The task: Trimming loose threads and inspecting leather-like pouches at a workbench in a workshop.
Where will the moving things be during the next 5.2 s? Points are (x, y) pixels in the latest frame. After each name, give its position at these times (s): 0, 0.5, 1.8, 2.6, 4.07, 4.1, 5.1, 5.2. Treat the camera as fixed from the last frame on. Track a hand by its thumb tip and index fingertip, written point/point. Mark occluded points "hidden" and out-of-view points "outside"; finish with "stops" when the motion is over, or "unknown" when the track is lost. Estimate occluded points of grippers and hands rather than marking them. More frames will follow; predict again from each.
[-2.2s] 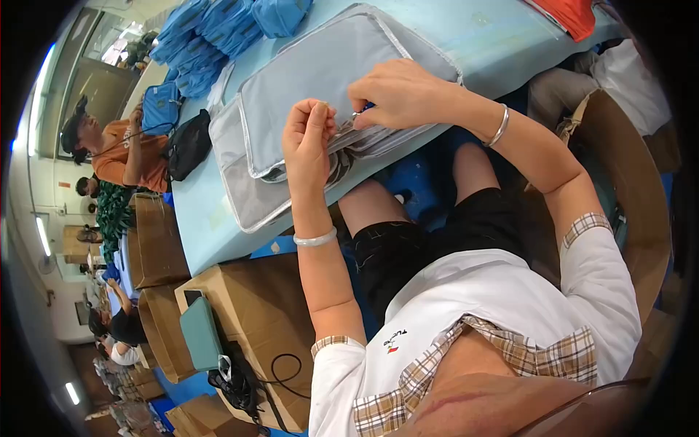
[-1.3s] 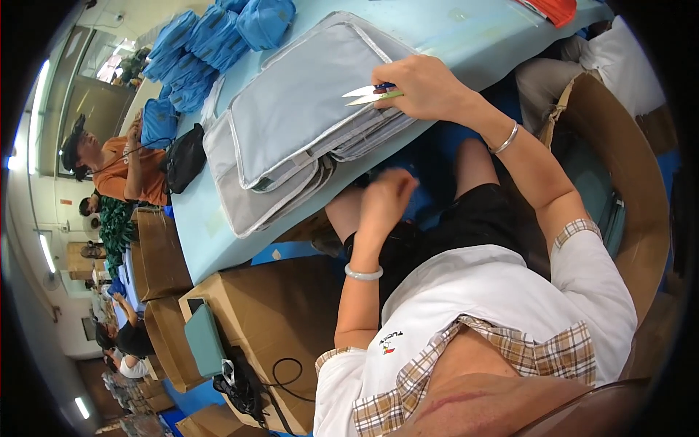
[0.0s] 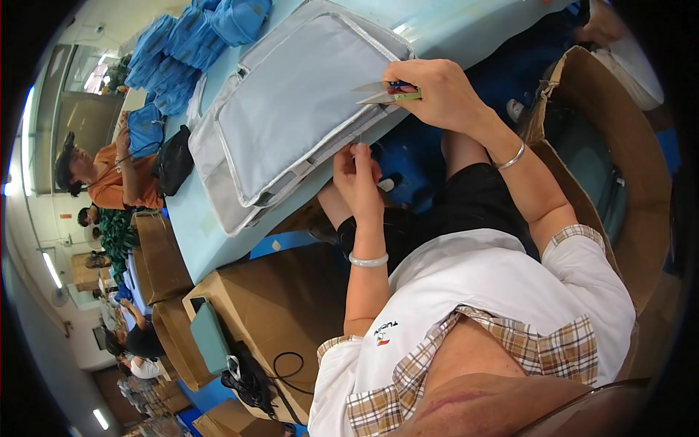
thread snips: (391, 93) (392, 86) (374, 143) (388, 132) (400, 139) (397, 140) (405, 133) (418, 130)
left hand: (359, 144)/(358, 141) (361, 149)/(371, 149) (366, 162)/(379, 162) (350, 142)/(361, 144) (366, 143)/(366, 142) (366, 143)/(366, 142) (380, 151)/(377, 158) (383, 174)/(375, 172)
right hand: (394, 94)/(395, 83) (392, 95)/(396, 83) (382, 149)/(382, 137) (393, 139)/(394, 123) (402, 149)/(404, 131) (402, 150)/(403, 132) (407, 143)/(409, 125) (415, 141)/(417, 121)

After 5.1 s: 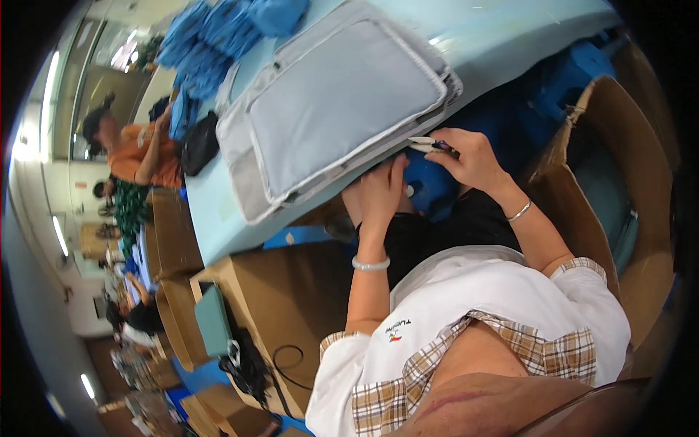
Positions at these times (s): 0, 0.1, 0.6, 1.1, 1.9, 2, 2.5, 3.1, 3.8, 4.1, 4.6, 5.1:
thread snips: (430, 145) (443, 144) (433, 106) (356, 47) (418, 7) (419, 4) (235, 10) (378, 23) (451, 51) (462, 42) (475, 49) (485, 83)
green pouch with gray lining: (341, 107) (341, 107) (340, 91) (306, 90) (338, 95) (330, 88) (245, 65) (232, 16) (310, 98) (301, 96) (306, 95) (314, 106)
left hand: (404, 161)/(400, 166) (404, 183)/(396, 180) (340, 155)/(336, 117) (304, 167)/(292, 128) (298, 165)/(309, 138) (256, 142)/(239, 122) (253, 91)/(237, 62) (119, 128)/(108, 115) (284, 192)/(284, 177) (323, 164)/(317, 148) (277, 171)/(289, 184) (306, 188)/(320, 188)
right hand: (432, 156)/(435, 138) (440, 154)/(443, 135) (422, 117)/(411, 93) (353, 56)/(355, 56) (398, 15)/outside (392, 16)/(397, 1) outside unknown

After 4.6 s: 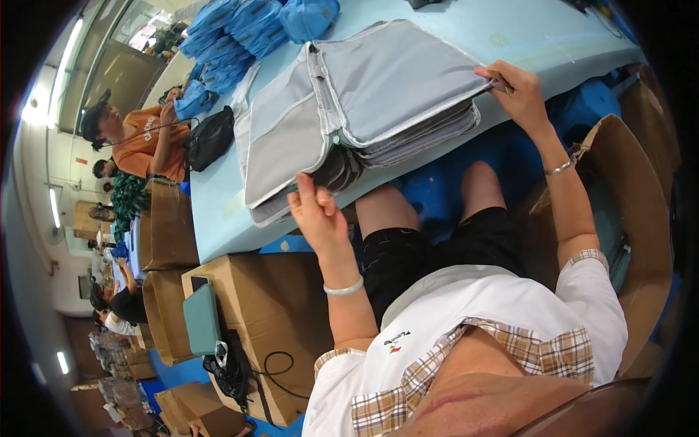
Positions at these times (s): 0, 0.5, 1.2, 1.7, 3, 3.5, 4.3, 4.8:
thread snips: (498, 83) (503, 116) (509, 107) (499, 123) (499, 143) (497, 139) (444, 48) (431, 27)
green pouch with gray lining: (333, 104) (338, 115) (341, 116) (341, 119) (342, 128) (336, 113) (325, 58) (318, 41)
stack of opened gray-lined pouches: (355, 158) (355, 158) hidden hidden hidden (316, 199) (332, 84) (324, 66)
left hand: (294, 175)/(304, 189) (320, 195)/(333, 197) (375, 176)/(375, 173) (372, 170)/(372, 176) (330, 196)/(329, 191) (325, 180)/(344, 176) (317, 93)/(331, 97) (297, 73)/(311, 74)
right hand: (489, 83)/(490, 73) (489, 127)/(479, 104) (483, 118)/(496, 123) (484, 122)/(501, 128) (479, 136)/(493, 140) (476, 134)/(493, 141) (432, 54)/(449, 58) (415, 30)/(435, 35)

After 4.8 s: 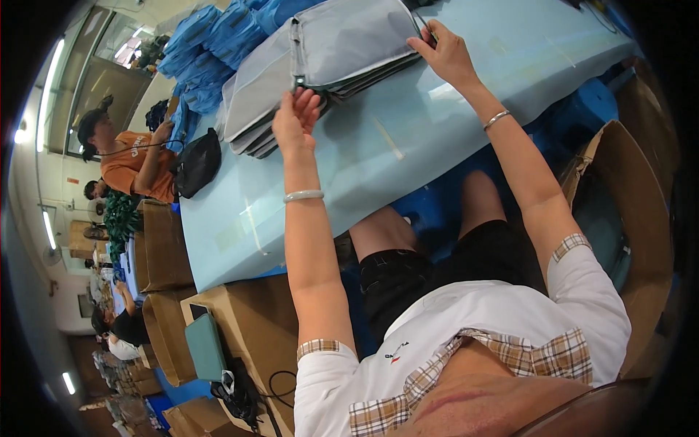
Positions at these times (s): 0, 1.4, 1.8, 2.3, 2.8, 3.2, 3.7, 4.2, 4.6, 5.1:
thread snips: (427, 34) (463, 100) (454, 155) (430, 155) (413, 159) (436, 150) (456, 151) (472, 151) (472, 156) (376, 206)
green pouch with gray lining: (304, 55) (312, 126) stops
left hand: (283, 91)/(299, 90) (400, 161)/(388, 151) (401, 163)/(397, 160) (399, 170)/(399, 167) (398, 172)/(398, 167) (395, 175)/(396, 172) (394, 202)/(398, 197) (432, 198)/(430, 195) (402, 212)/(400, 202) (275, 250)/(269, 249)
right hand: (409, 38)/(432, 42) (442, 107)/(447, 111) (446, 154)/(445, 143) (437, 164)/(438, 144) (431, 154)/(432, 154) (434, 158)/(439, 145) (450, 158)/(456, 145) (464, 159)/(466, 149) (462, 164)/(465, 151) (380, 218)/(373, 197)

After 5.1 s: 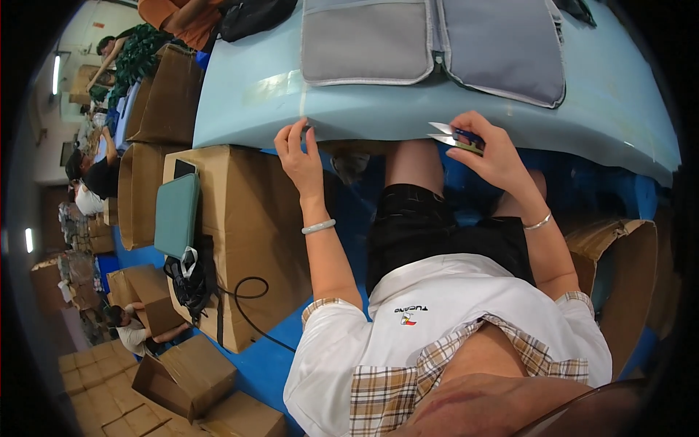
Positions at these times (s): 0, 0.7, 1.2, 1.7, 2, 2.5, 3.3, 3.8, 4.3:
thread snips: (458, 138) (348, 121) (378, 113) (575, 91) (566, 95) (576, 122) (547, 162) (548, 159) (557, 158)
green pouch with gray lining: (435, 38) (435, 38) (435, 38) (434, 24) (422, 16) (440, 35) (425, 62) (427, 54) (427, 53)
left hand: (310, 129)/(305, 124) (312, 129)/(307, 127) (308, 122)/(299, 125) (305, 118)/(304, 108) (385, 96)/(390, 88) (395, 103)/(397, 98) (367, 121)/(373, 126) (295, 122)/(307, 119) (265, 124)/(278, 118)
right hand: (455, 151)/(459, 128) (358, 126)/(356, 109) (384, 124)/(382, 102) (565, 84)/(568, 84) (559, 90)/(558, 97) (566, 124)/(564, 125) (541, 156)/(543, 153) (543, 156)/(545, 155) (552, 155)/(554, 156)

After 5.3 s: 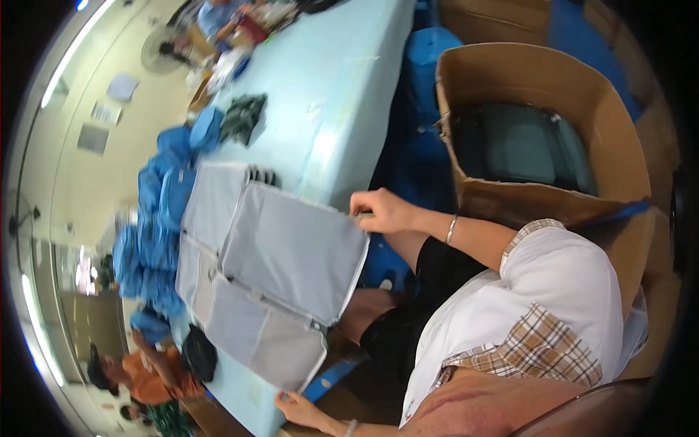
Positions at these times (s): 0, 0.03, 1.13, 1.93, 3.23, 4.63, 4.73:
thread snips: (362, 215) (364, 214) (294, 146) (249, 154) (236, 192) (237, 183) (243, 176)
green pouch with gray lining: (275, 293) (277, 290) (285, 290) (290, 292) stops
left hand: (286, 390)/(278, 391) (285, 392)/(277, 394) (225, 247)/(224, 249) (234, 261)/(227, 257) (226, 265)/(223, 265) (232, 290)/(226, 287) (225, 286)/(221, 284)
right hand: (365, 217)/(362, 210) (363, 220)/(360, 213) (288, 157)/(292, 160) (250, 170)/(249, 160) (244, 185)/(239, 181) (248, 179)/(240, 177) (255, 173)/(247, 170)

